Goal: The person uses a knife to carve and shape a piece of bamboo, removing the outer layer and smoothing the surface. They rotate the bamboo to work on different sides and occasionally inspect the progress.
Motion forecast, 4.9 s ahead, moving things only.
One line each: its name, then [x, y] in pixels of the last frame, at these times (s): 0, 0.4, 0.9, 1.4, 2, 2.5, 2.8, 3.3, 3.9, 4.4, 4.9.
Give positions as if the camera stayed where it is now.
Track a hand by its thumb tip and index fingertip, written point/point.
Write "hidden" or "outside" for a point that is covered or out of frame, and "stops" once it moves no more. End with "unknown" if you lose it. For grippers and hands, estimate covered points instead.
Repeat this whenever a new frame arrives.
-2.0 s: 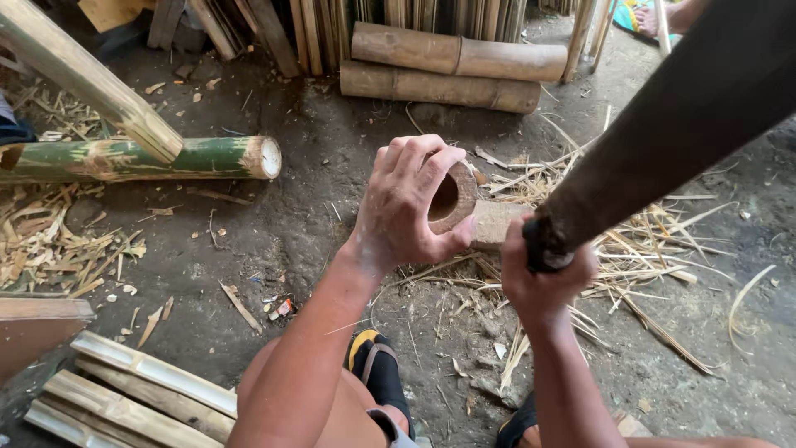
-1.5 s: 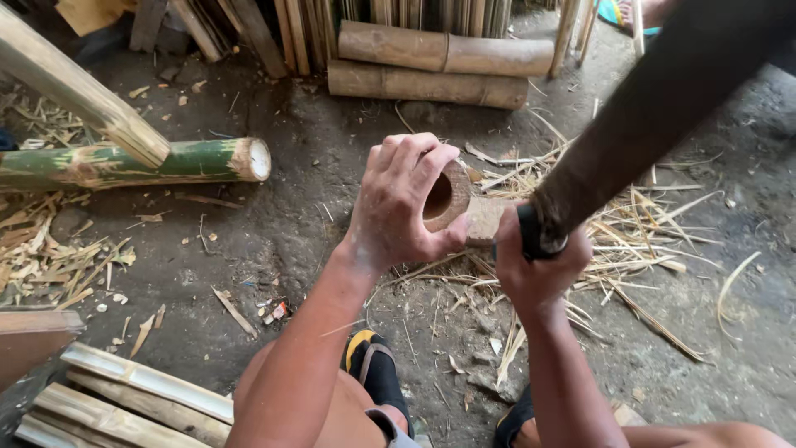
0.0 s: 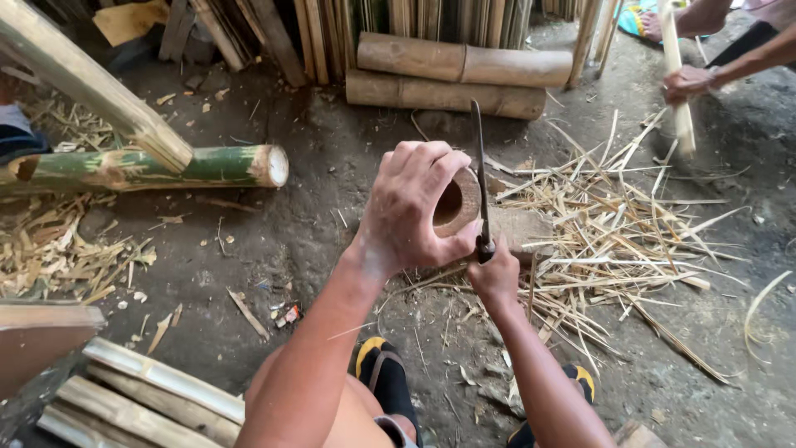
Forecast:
thick hollow bamboo tube: [458, 199] [460, 189] [446, 177] [463, 165] [450, 162] [439, 167] [440, 169] [452, 179] [456, 183] stops
machete with blue handle: [480, 187] [486, 219] [476, 200] [488, 214] [485, 199] [482, 178] [491, 195] [486, 200] [473, 137] [475, 119] [492, 118]
left hand: [479, 222]/[460, 157] [476, 217]/[460, 150] [451, 195]/[434, 132] [478, 190]/[457, 124] [434, 155]/[396, 100] [426, 153]/[386, 110] [425, 154]/[387, 113] [450, 189]/[421, 132] [459, 199]/[423, 147] [468, 203]/[430, 152] [468, 204]/[430, 150]
right hand: [481, 250]/[489, 249] [483, 259]/[496, 251] [476, 239]/[483, 240] [482, 248]/[492, 243] [482, 236]/[488, 242] [483, 214]/[486, 221] [488, 226]/[493, 229] [484, 259]/[493, 248] [479, 224]/[489, 215] [476, 215]/[489, 215] [485, 219]/[495, 217]

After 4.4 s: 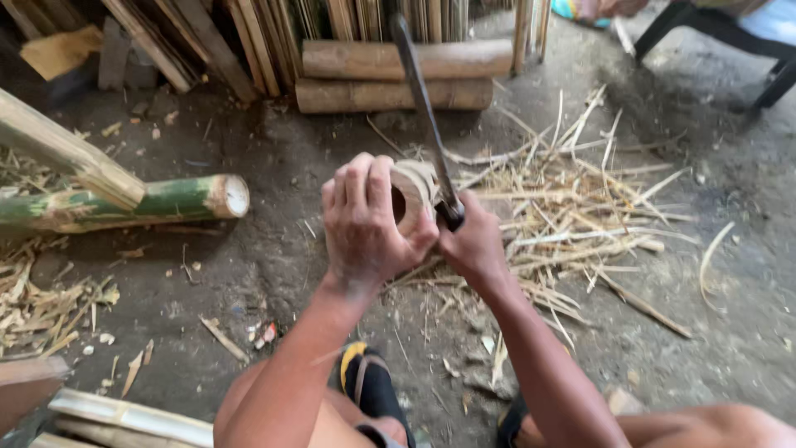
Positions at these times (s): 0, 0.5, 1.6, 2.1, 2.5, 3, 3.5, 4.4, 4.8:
thick hollow bamboo tube: [412, 190] [411, 190] [409, 189] [410, 188] [410, 182] [411, 187] [400, 167] [422, 204] [420, 199]
machete with blue handle: [427, 124] [443, 122] [494, 105] [444, 175] [441, 176] [451, 198] [458, 208] [435, 172] [450, 184]
left hand: [425, 205]/[382, 161] [425, 207]/[382, 159] [423, 207]/[383, 162] [429, 206]/[386, 164] [427, 206]/[383, 157] [421, 199]/[381, 152] [395, 154]/[337, 127] [417, 247]/[376, 199] [424, 245]/[384, 194]
right hand: [440, 216]/[452, 215] [449, 219]/[458, 215] [460, 210]/[468, 209] [453, 243]/[459, 236] [440, 228]/[448, 223] [451, 242]/[459, 236] [459, 263]/[470, 261] [445, 249]/[451, 239] [457, 239]/[464, 232]

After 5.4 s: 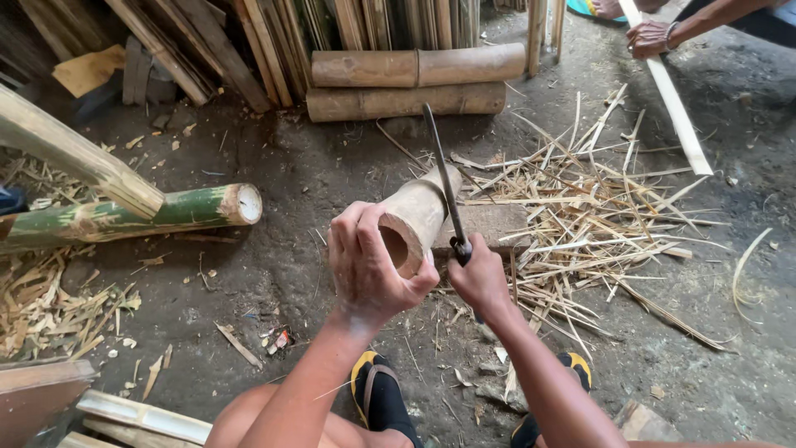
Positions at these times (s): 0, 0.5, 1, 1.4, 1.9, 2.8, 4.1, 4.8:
thick hollow bamboo tube: [417, 212] [409, 202] [427, 200] [419, 160] [363, 158] [373, 146] [369, 117] [366, 121]
machete with blue handle: [445, 184] [443, 205] [485, 253] [474, 261] [478, 262] [458, 237] [472, 145] [511, 134]
left hand: [426, 247]/[379, 200] [416, 223]/[358, 188] [463, 236]/[369, 184] [456, 180]/[379, 142] [373, 127]/[274, 126] [386, 152]/[324, 80] [411, 149]/[329, 98] [413, 144]/[337, 96]
right hand: [453, 261]/[461, 254] [446, 276]/[457, 267] [478, 305]/[485, 303] [468, 310]/[474, 311] [473, 306]/[483, 305] [461, 289]/[474, 285] [470, 236]/[479, 232] [473, 219]/[482, 221]

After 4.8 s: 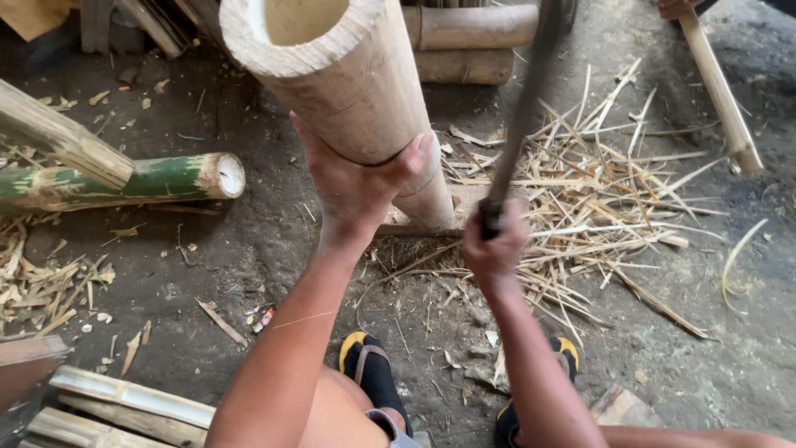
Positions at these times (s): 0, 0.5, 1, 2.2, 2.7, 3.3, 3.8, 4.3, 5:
thick hollow bamboo tube: [371, 106] [377, 106] [388, 99] [337, 103] [329, 106] [327, 100] [365, 108] [367, 112] [337, 114]
machete with blue handle: [522, 118] [561, 105] [514, 113] [548, 113] [500, 118] [539, 112] [500, 121] [482, 148] [494, 148]
left hand: [425, 138]/[337, 73] [432, 148]/[346, 81] [444, 153]/[354, 80] [397, 133]/[276, 88] [384, 126]/[257, 86] [391, 130]/[265, 88] [422, 145]/[310, 91] [435, 154]/[326, 85] [394, 152]/[310, 88]
right hand: [475, 208]/[484, 210] [479, 205]/[486, 208] [469, 215]/[478, 218] [483, 211]/[490, 214] [480, 215]/[486, 219] [491, 220]/[498, 223] [478, 227]/[483, 223] [468, 230]/[475, 228] [471, 232]/[476, 233]

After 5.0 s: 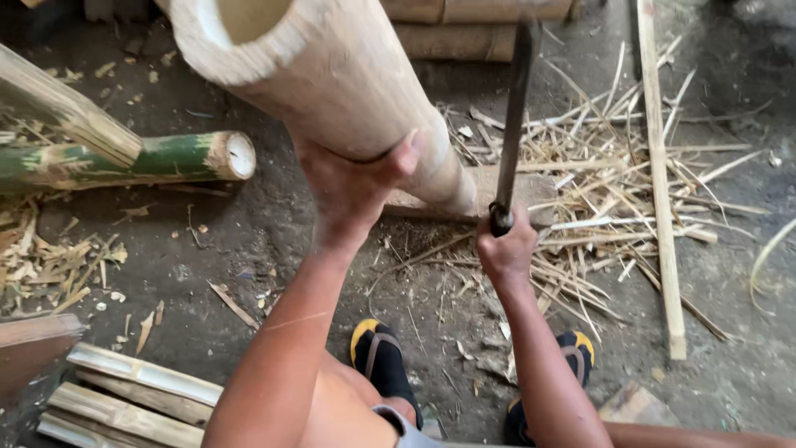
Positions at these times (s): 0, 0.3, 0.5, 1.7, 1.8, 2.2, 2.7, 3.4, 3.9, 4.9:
thick hollow bamboo tube: [358, 97] [331, 96] [272, 72] [212, 205] [224, 194] [334, 174] [333, 193] [360, 170] [355, 213] [329, 163]
machete with blue handle: [512, 137] [463, 175] [412, 127] [416, 245] [434, 244] [464, 198] [481, 131] [456, 194] [463, 126] [453, 218]
wooden chopping block: [473, 197] [473, 197] [475, 181] [434, 227] [440, 223] stops
left hand: [415, 138]/[331, 70] [389, 127]/[294, 70] [351, 115]/[233, 65] [272, 225]/[145, 177] [280, 223]/[153, 175] [357, 226]/[327, 136] [354, 219]/[280, 151] [389, 219]/[337, 155] [355, 286]/[323, 173] [357, 199]/[301, 119]
right hand: [484, 222]/[490, 223] [473, 229]/[481, 222] [425, 203]/[443, 166] [429, 269]/[431, 258] [440, 270]/[445, 262] [475, 256]/[485, 243] [472, 227]/[481, 229] [467, 250]/[469, 244] [471, 225]/[477, 220] [457, 263]/[466, 258]

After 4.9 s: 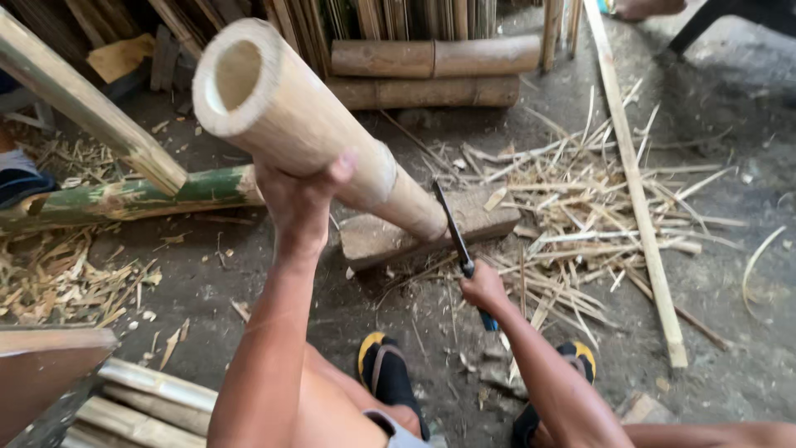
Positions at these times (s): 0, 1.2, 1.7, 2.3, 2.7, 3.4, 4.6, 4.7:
thick hollow bamboo tube: [326, 139] [322, 179] [323, 169] [341, 151] [330, 163] [322, 143] [329, 140] [331, 132]
machete with blue handle: [454, 234] [448, 229] [452, 214] [448, 184] [461, 150] [459, 186] [460, 207] [462, 178]
left hand: [348, 164]/[305, 108] [333, 214]/[310, 147] [329, 225]/[318, 157] [363, 203]/[327, 139] [343, 219]/[323, 162] [334, 186]/[305, 107] [336, 178]/[308, 88] [331, 179]/[312, 97]
right hand: [460, 277]/[469, 273] [451, 256]/[458, 252] [453, 255]/[460, 252] [460, 247]/[464, 245] [466, 230]/[471, 232] [465, 248]/[469, 244] [465, 257]/[471, 251] [469, 246]/[477, 239]

